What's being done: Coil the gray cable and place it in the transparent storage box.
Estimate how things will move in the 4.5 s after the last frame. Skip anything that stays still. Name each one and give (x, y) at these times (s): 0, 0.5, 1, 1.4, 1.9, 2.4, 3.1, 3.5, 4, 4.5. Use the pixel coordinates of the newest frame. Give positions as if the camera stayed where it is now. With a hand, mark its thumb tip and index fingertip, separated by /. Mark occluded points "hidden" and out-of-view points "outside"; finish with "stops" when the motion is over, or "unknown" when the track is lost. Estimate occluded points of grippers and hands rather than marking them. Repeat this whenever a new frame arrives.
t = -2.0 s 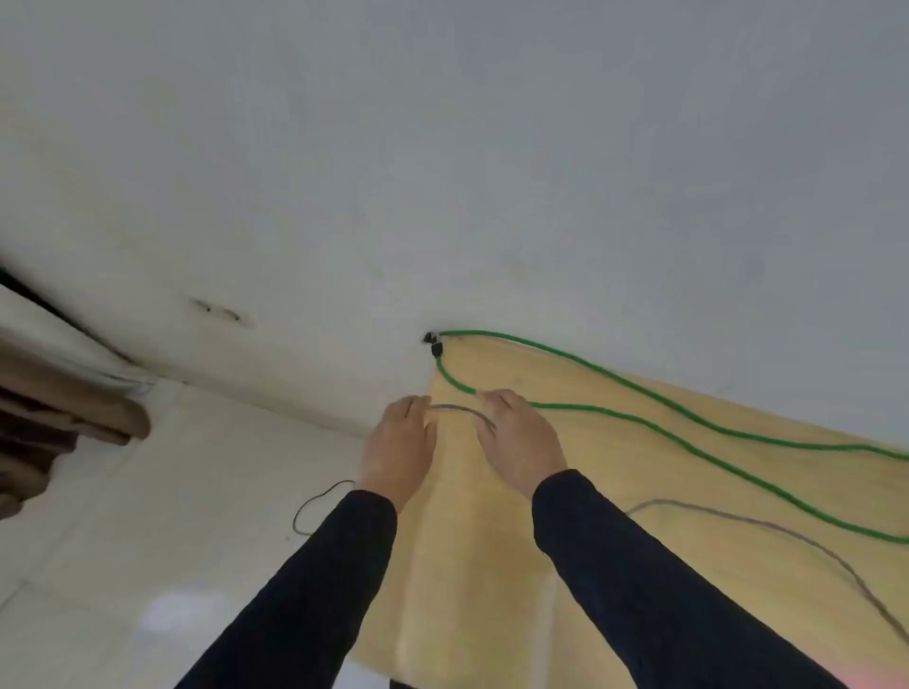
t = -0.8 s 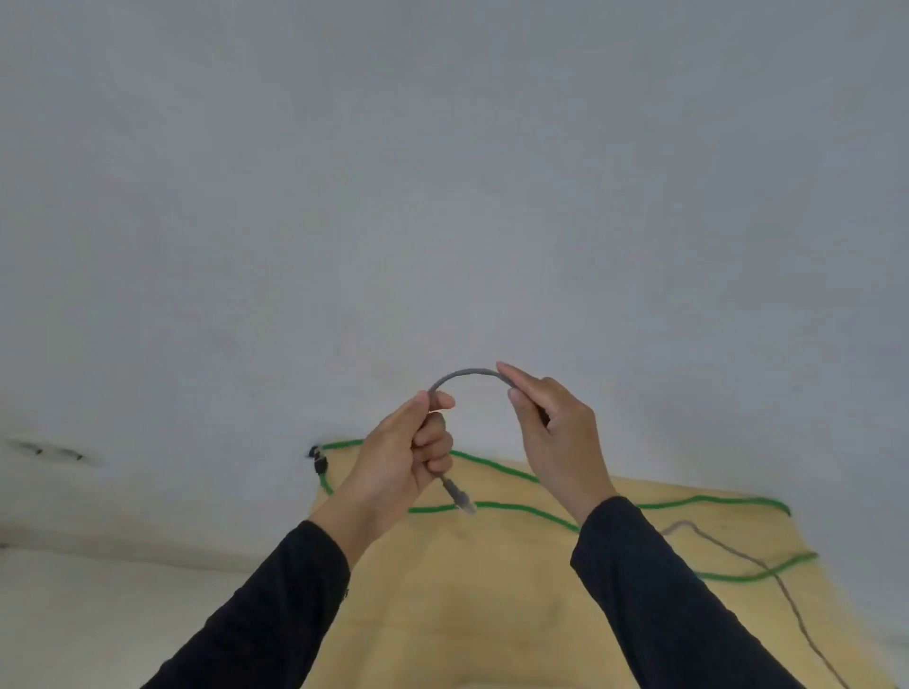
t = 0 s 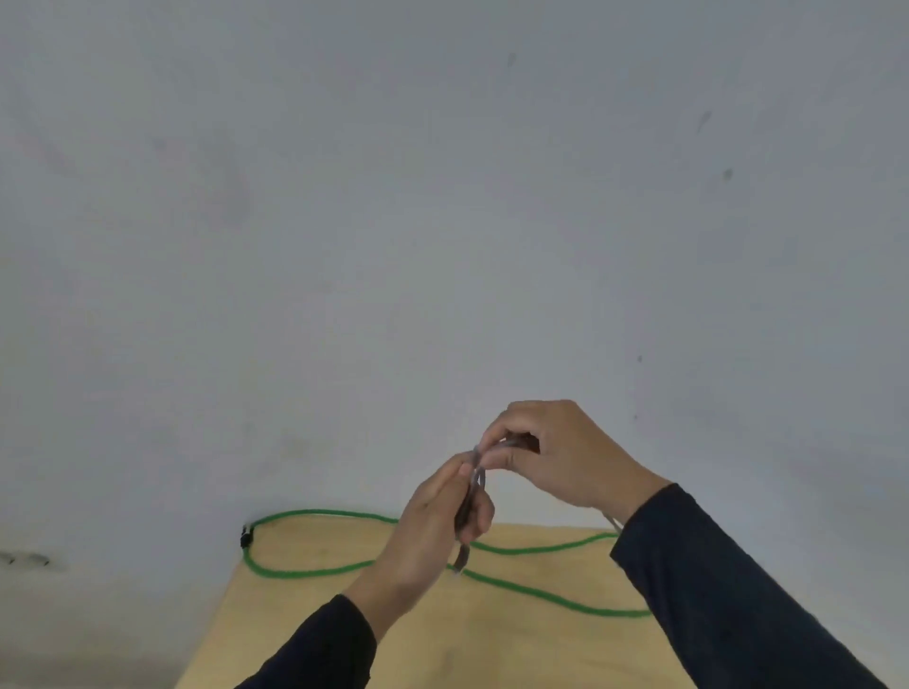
gray network cable: (479, 476) (423, 324) (473, 408) (407, 288) (460, 402) (403, 293) (466, 407) (443, 372) (459, 391) (452, 374)
left hand: (470, 458)/(505, 470) (373, 282)/(407, 254) (462, 397)/(505, 393) (354, 270)/(402, 246) (446, 392)/(491, 397) (346, 272)/(407, 253) (460, 379)/(491, 429) (394, 318)/(447, 353) (418, 341)/(457, 362) (402, 325)/(434, 303)
right hand: (480, 452)/(477, 455) (448, 416)/(430, 411) (465, 360)/(454, 352) (460, 402)/(443, 383) (470, 357)/(462, 359) (451, 408)/(434, 394) (465, 373)/(454, 365) (476, 352)/(447, 330) (475, 352)/(451, 329) (469, 336)/(444, 309)

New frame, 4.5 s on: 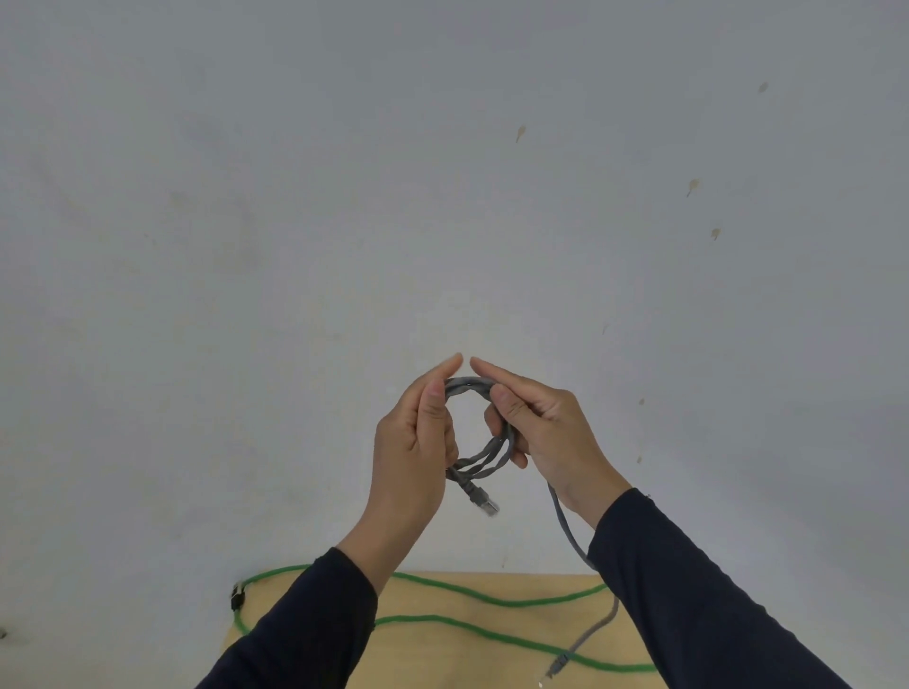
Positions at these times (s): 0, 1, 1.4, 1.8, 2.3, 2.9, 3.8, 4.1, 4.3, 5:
gray network cable: (480, 426) (480, 496) (505, 484) (500, 480) (494, 483) (463, 448) (462, 415) (443, 412) (450, 421) (454, 433)
left hand: (431, 378)/(462, 357) (456, 418)/(500, 423) (458, 407)/(500, 420) (455, 418)/(478, 423) (457, 412)/(483, 421) (419, 396)/(443, 400) (406, 381)/(434, 380) (382, 369)/(411, 366) (391, 375)/(421, 374) (399, 382)/(430, 385)
right hand: (494, 388)/(470, 362) (461, 471)/(454, 474) (508, 433)/(483, 400) (511, 419)/(480, 409) (546, 390)/(526, 374) (493, 420)/(487, 393) (459, 462)/(447, 460) (495, 437)/(472, 449) (509, 423)/(488, 443) (507, 426)/(493, 402)

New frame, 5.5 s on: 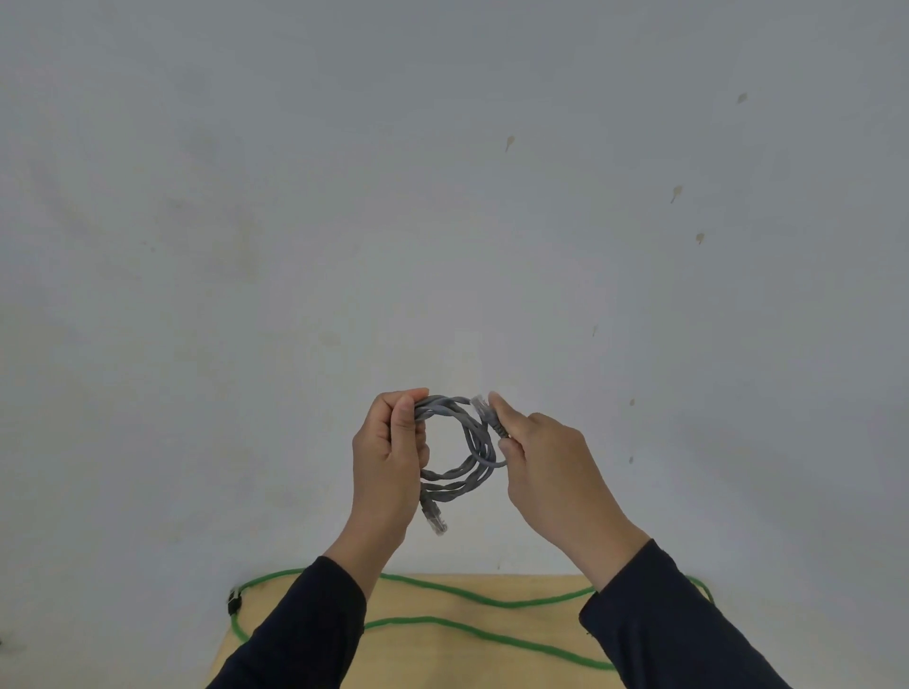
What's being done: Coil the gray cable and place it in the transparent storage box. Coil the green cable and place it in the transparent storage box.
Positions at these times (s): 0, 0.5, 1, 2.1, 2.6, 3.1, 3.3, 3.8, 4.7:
gray network cable: (454, 446) (452, 441) (467, 449) outside outside outside outside outside outside
left hand: (403, 397)/(431, 398) (396, 390)/(427, 393) (416, 392)/(448, 398) (437, 636)/(464, 645) outside outside outside outside (248, 666)/(259, 634)
right hand: (504, 430)/(482, 394) (498, 435)/(476, 388) (498, 429)/(493, 387) (501, 685)/(492, 632) outside outside outside outside (320, 660)/(326, 638)

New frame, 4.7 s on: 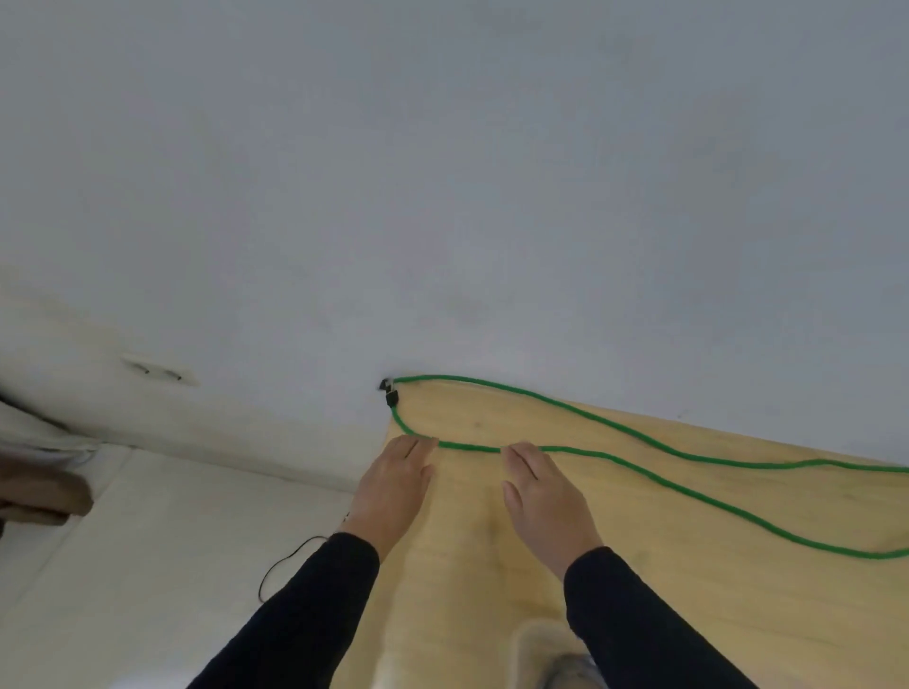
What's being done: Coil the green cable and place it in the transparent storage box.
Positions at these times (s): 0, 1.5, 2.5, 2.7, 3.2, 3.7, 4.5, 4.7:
green cable with black plugs: (653, 477) (716, 320) (741, 304) (737, 314) (825, 301) (777, 172) (820, 333) (814, 347)
left hand: (427, 468)/(433, 440) (869, 216)/(902, 186) outside outside outside outside outside outside
right hand: (508, 483)/(507, 460) (826, 397)/(812, 345) outside/(858, 419) outside/(908, 382) outside outside outside outside

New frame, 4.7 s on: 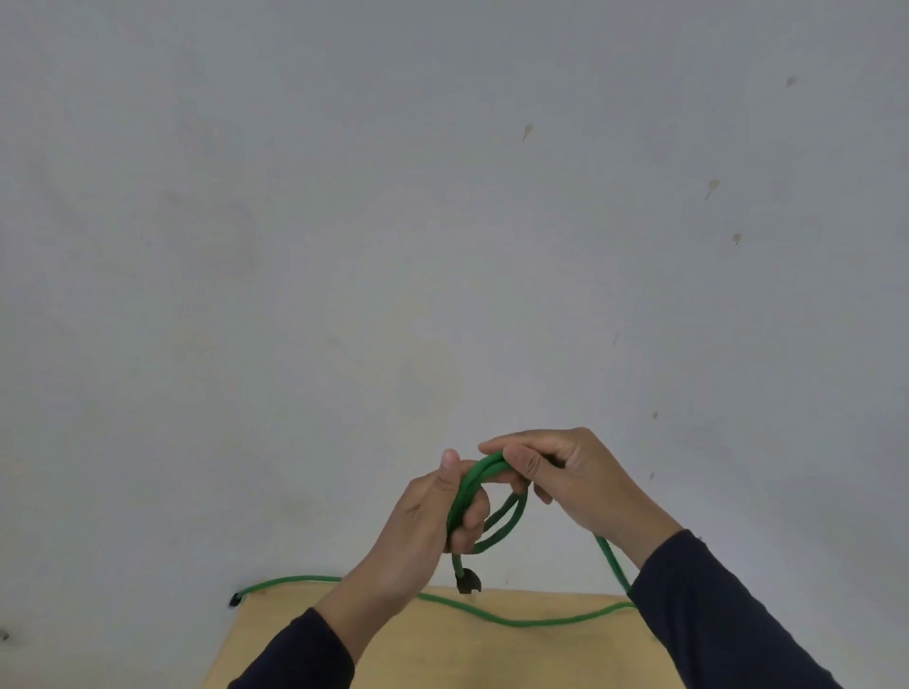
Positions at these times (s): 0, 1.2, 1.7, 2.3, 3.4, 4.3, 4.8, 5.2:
green cable with black plugs: (487, 500) (462, 459) (500, 504) (474, 532) (464, 521) outside outside outside
left hand: (456, 443)/(513, 495) (443, 446)/(476, 472) (448, 461)/(476, 450) (444, 474)/(483, 459) (425, 484)/(448, 452) outside outside outside
right hand: (504, 445)/(476, 447) (424, 523)/(431, 519) (480, 448)/(492, 461) (528, 447)/(510, 451) (494, 507)/(477, 464) outside outside outside

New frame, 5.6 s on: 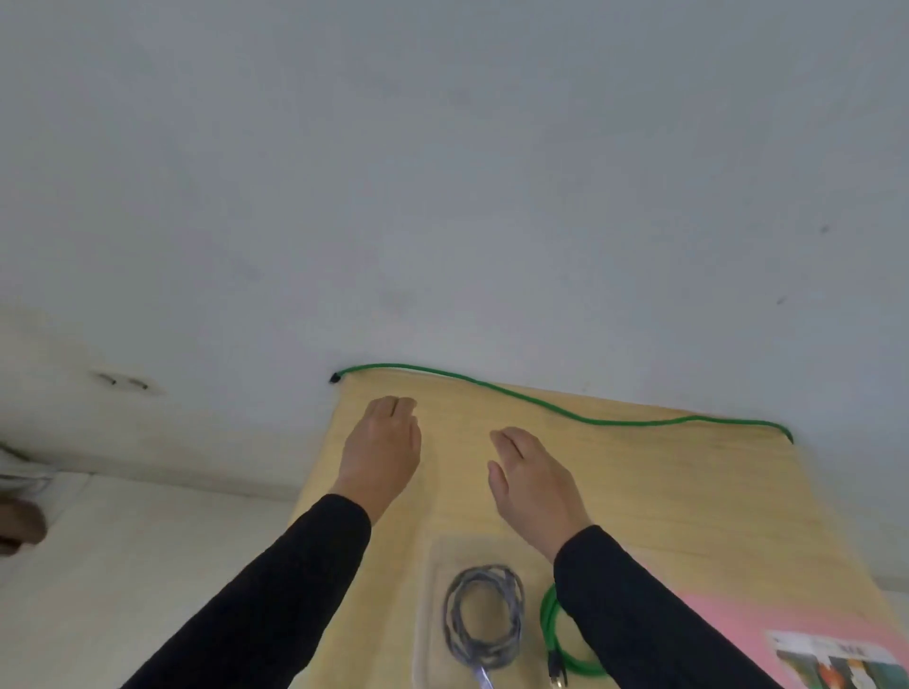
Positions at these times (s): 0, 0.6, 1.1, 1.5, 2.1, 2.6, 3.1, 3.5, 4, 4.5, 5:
green cable with black plugs: (561, 411) (529, 406) (517, 395) (493, 287) (549, 375) (658, 281) (616, 147) (595, 254) (668, 294) (644, 254) (623, 260)
left hand: (411, 423)/(412, 406) (367, 369)/(375, 356) (365, 336)/(374, 332) (401, 274)/(424, 274) (588, 199)/(630, 183) (752, 278)/(823, 307) outside (709, 132)/(752, 126) (788, 246)/(838, 289) (710, 159)/(837, 171) (673, 147)/(740, 127)
right hand: (491, 465)/(496, 434) (417, 388)/(419, 366) (419, 351)/(405, 327) (502, 288)/(489, 254) (616, 420)/(591, 375) (830, 240)/(821, 199) (697, 270)/(654, 249) (686, 299)/(678, 316) (843, 259)/(866, 209) (878, 177)/(836, 115) (779, 199)/(780, 124)

